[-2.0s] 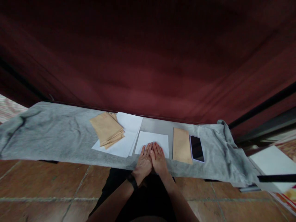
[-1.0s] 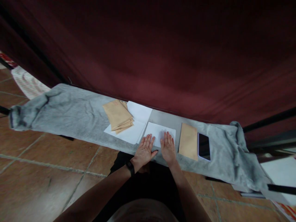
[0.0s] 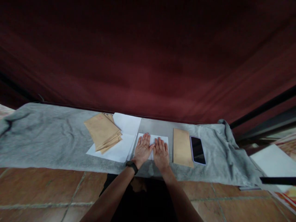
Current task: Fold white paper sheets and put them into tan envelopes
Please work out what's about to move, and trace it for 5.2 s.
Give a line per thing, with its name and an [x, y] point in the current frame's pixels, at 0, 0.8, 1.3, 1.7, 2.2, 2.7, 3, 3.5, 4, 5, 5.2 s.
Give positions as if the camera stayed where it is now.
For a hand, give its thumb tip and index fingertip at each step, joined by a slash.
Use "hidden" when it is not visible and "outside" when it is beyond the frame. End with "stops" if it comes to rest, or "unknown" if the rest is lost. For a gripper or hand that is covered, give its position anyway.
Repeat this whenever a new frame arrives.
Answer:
left hand: [152, 145]/[150, 136] [150, 145]/[148, 136] [150, 144]/[147, 135] [147, 148]/[143, 139] [150, 160]/[145, 149] [149, 163]/[149, 152] [152, 167]/[154, 157] [154, 168]/[154, 157] [154, 168]/[154, 157] [153, 165]/[153, 155] [151, 153]/[153, 145]
right hand: [155, 148]/[156, 140] [158, 144]/[162, 137] [154, 152]/[157, 144] [159, 156]/[164, 147] [159, 156]/[164, 147] [154, 156]/[154, 147] [152, 152]/[150, 145] [153, 151]/[152, 142] [153, 150]/[152, 142] [156, 140]/[156, 133] [156, 144]/[154, 138]

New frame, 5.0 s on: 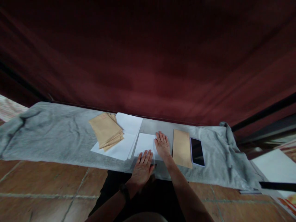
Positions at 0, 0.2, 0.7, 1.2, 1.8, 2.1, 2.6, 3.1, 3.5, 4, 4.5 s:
folded white paper sheet: [152, 147] [152, 147] [152, 147] [152, 147] [152, 147] [152, 147] [154, 150] [152, 139] [151, 148] stops
left hand: [152, 165]/[153, 155] [151, 153]/[153, 145] [148, 145]/[146, 136] [149, 154]/[151, 144] [144, 161]/[146, 150] [144, 161]/[146, 151] [148, 164]/[151, 151] [149, 147]/[152, 145] [148, 156]/[149, 155] [153, 154]/[153, 148] [148, 150]/[145, 141]
right hand: [156, 140]/[157, 134] [156, 145]/[155, 138] [159, 147]/[162, 139] [155, 155]/[156, 146] [162, 143]/[161, 137] [162, 139]/[161, 134] [164, 141]/[163, 143] [169, 137]/[166, 136] [162, 149]/[163, 143] [154, 154]/[152, 144] [157, 153]/[162, 144]

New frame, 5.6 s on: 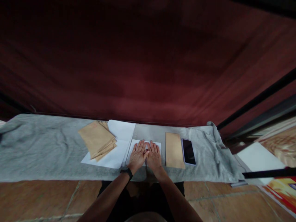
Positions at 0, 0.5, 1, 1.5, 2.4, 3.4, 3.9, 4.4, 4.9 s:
left hand: [147, 152]/[147, 143] [144, 150]/[139, 142] [140, 154]/[136, 145] [141, 170]/[142, 157] [144, 164]/[146, 153] [144, 149]/[143, 141] [142, 153]/[137, 144] [144, 165]/[147, 156] [145, 174]/[149, 164]
right hand: [148, 153]/[147, 144] [150, 152]/[156, 144] [153, 155]/[158, 147] [145, 170]/[149, 158] [148, 162]/[148, 153] [150, 149]/[154, 142] [151, 153]/[157, 145] [152, 161]/[156, 151] [152, 176]/[152, 164]

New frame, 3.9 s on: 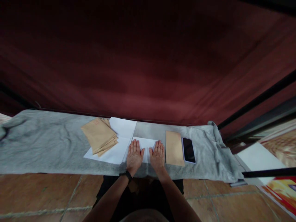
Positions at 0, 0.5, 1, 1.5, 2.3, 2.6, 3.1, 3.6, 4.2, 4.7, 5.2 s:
folded white paper sheet: [145, 150] [145, 150] [145, 150] [145, 150] [145, 151] [140, 136] [148, 152] [149, 159] [148, 155] [146, 156] [148, 150]
left hand: [143, 150]/[138, 141] [144, 162]/[147, 153] [145, 170]/[149, 160] [142, 171]/[143, 159] [135, 174]/[139, 163] [129, 161]/[122, 151] [135, 163]/[136, 154] [129, 175]/[142, 165] [128, 170]/[142, 159] [129, 170]/[141, 161] [136, 157]/[137, 157]
right hand: [151, 150]/[157, 142] [152, 158]/[156, 148] [152, 172]/[152, 161] [158, 165]/[157, 156] [143, 143]/[141, 140] [144, 131]/[142, 130] [157, 160]/[155, 159] [159, 170]/[153, 165] [158, 167]/[151, 160] [160, 170]/[152, 163] [156, 162]/[155, 159]

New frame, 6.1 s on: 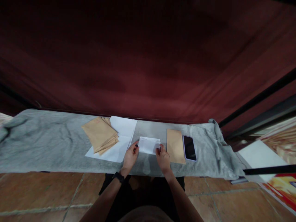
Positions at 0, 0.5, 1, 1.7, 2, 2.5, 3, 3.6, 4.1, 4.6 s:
left hand: [138, 147]/[138, 142] [138, 147]/[140, 144] [138, 147]/[140, 144] [139, 149]/[141, 145] [146, 155]/[148, 149] [145, 160]/[149, 149] [145, 160]/[149, 149] [144, 158]/[140, 147] [142, 157]/[137, 148] [146, 157]/[149, 146]
right hand: [158, 150]/[160, 146] [158, 149]/[160, 145] [157, 148]/[159, 144] [157, 148]/[159, 144] [157, 148]/[159, 144] [145, 158]/[146, 148] [146, 160]/[149, 150] [149, 160]/[157, 150] [151, 160]/[159, 150] [149, 156]/[149, 147]

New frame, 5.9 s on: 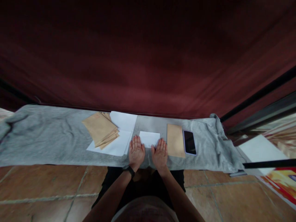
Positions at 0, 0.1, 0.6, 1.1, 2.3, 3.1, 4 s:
left hand: [142, 145]/[139, 137] [142, 146]/[139, 137] [148, 146]/[151, 137] [147, 143]/[145, 134] [151, 143]/[153, 135] [148, 142]/[147, 133] [146, 149]/[152, 143]
right hand: [153, 147]/[160, 140] [154, 148]/[160, 140] [151, 145]/[151, 137] [151, 143]/[156, 135] [155, 143]/[159, 136] [152, 141]/[156, 134] [157, 142]/[157, 135]

